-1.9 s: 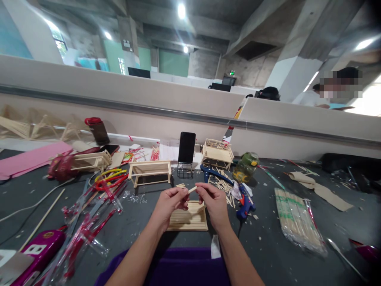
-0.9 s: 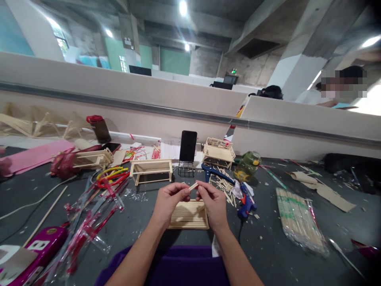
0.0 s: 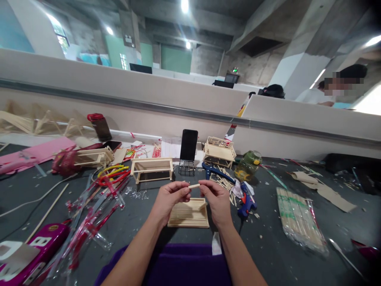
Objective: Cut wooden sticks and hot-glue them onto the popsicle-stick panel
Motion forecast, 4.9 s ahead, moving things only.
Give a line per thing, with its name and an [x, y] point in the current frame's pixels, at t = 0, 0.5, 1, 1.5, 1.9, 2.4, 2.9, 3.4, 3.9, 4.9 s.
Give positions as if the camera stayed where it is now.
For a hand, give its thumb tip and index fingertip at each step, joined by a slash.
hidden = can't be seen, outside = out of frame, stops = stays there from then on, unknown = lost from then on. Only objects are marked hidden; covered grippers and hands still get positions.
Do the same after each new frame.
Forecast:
blue hot glue gun: [246, 200] [246, 200] [246, 200] [246, 200] [246, 200] [246, 200] [246, 200] [247, 198] [249, 198] [219, 184]
short wooden stick piece: [194, 186] [194, 186] [195, 185] [194, 188] [193, 190] [193, 188] [194, 188] [186, 180] stops
left hand: [190, 190]/[189, 185] [190, 188]/[188, 185] [192, 192]/[191, 184] [190, 187]/[193, 189] [193, 193]/[193, 189] [194, 193]/[192, 188] [195, 194]/[193, 189] [187, 185]/[185, 180] stops
right hand: [202, 186]/[199, 183] [202, 186]/[200, 184] [203, 184]/[202, 182] [202, 186]/[201, 184] [204, 184]/[201, 181] [202, 188]/[199, 188] [197, 192]/[195, 194] [246, 191]/[248, 190] [245, 203]/[249, 212] [214, 196]/[208, 193]

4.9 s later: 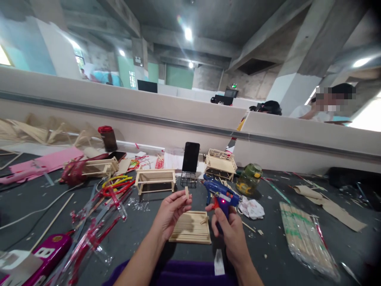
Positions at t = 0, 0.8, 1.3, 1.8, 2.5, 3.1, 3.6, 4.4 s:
blue hot glue gun: [221, 196] [208, 207] [208, 206] [208, 206] [208, 206] [207, 207] stops
right hand: [216, 209]/[210, 205] [203, 220]/[201, 215] [203, 220]/[201, 215] stops

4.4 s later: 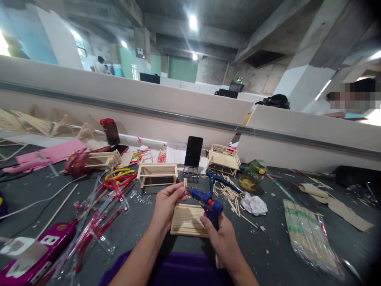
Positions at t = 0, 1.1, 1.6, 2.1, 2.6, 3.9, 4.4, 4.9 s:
blue hot glue gun: [208, 203] [261, 209] [257, 212] [259, 217] stops
short wooden stick piece: [185, 184] [189, 185] [188, 183] [193, 190] [201, 197] stops
left hand: [187, 188]/[186, 184] [191, 190]/[189, 186] [188, 190]/[187, 185] [192, 192]/[192, 188] [200, 200]/[202, 197] [200, 197]/[200, 198] [201, 201]/[201, 199] [202, 200]/[201, 197]
right hand: [204, 218]/[202, 208] [263, 207]/[262, 206] [257, 217]/[261, 213] [208, 195]/[205, 190] [210, 198]/[207, 194] [210, 198]/[209, 196] stops

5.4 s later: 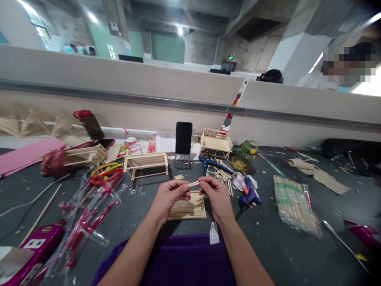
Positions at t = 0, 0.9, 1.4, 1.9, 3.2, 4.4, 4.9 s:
short wooden stick piece: [193, 184] [193, 184] [194, 185] [179, 177] stops
short wooden stick pair: [179, 177] [179, 177] [179, 177] [179, 177] [179, 177] [172, 186] [168, 189]
left hand: [189, 186]/[190, 185] [188, 185]/[187, 185] [189, 185]/[188, 186] [174, 176]/[175, 175] [151, 171]/[152, 167] [149, 172]/[148, 165] [156, 173]/[157, 168]
right hand: [201, 182]/[200, 180] [200, 183]/[199, 179] [201, 183]/[200, 181] [199, 189]/[195, 188] [180, 178]/[178, 180] [176, 184]/[176, 184] [171, 188]/[169, 189]

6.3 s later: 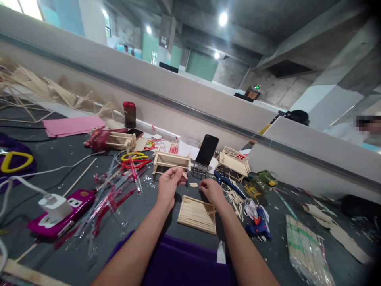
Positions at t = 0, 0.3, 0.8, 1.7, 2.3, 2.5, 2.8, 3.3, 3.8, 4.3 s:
short wooden stick pair: [183, 176] [182, 178] [195, 185] [207, 194] [213, 194] [214, 189] [215, 188] [215, 193] [218, 193] [214, 192]
left hand: [184, 169]/[183, 171] [184, 169]/[182, 171] [199, 183]/[196, 182] [212, 196]/[208, 187] [216, 198]/[215, 193] [213, 194]/[213, 190] [213, 193]/[213, 191] [216, 196]/[213, 195] [215, 194]/[215, 196] [214, 198]/[213, 197]
right hand: [202, 187]/[200, 188] [199, 187]/[198, 189] [209, 197]/[206, 198] [212, 192]/[209, 192] [218, 189]/[216, 189] [218, 189]/[215, 185] [216, 189]/[213, 186] [220, 191]/[217, 191] [218, 194]/[215, 194] [216, 193]/[214, 190]

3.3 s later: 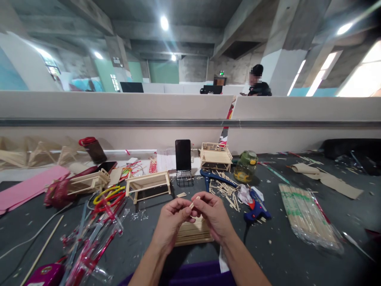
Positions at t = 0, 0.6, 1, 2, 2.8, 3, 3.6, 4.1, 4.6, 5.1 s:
blue hot glue gun: [257, 208] [257, 208] [257, 208] [257, 208] [257, 208] [257, 208] [257, 208] [249, 205] [258, 203] [259, 204]
short wooden stick pair: [192, 204] [196, 203] [193, 202] [193, 204] [191, 205] [179, 196] [184, 198] stops
left hand: [194, 208]/[192, 206] [192, 206]/[195, 206] [193, 210]/[194, 208] [191, 206]/[192, 202] [194, 208]/[196, 209] [182, 200]/[182, 198] [188, 202]/[188, 202] stops
right hand: [194, 201]/[193, 201] [193, 206]/[192, 206] [192, 205]/[191, 201] [197, 199]/[195, 200] [194, 204]/[193, 202] [200, 208]/[200, 210] [202, 206]/[200, 209] [242, 207]/[242, 204] [251, 213]/[250, 212] [257, 210]/[254, 207]

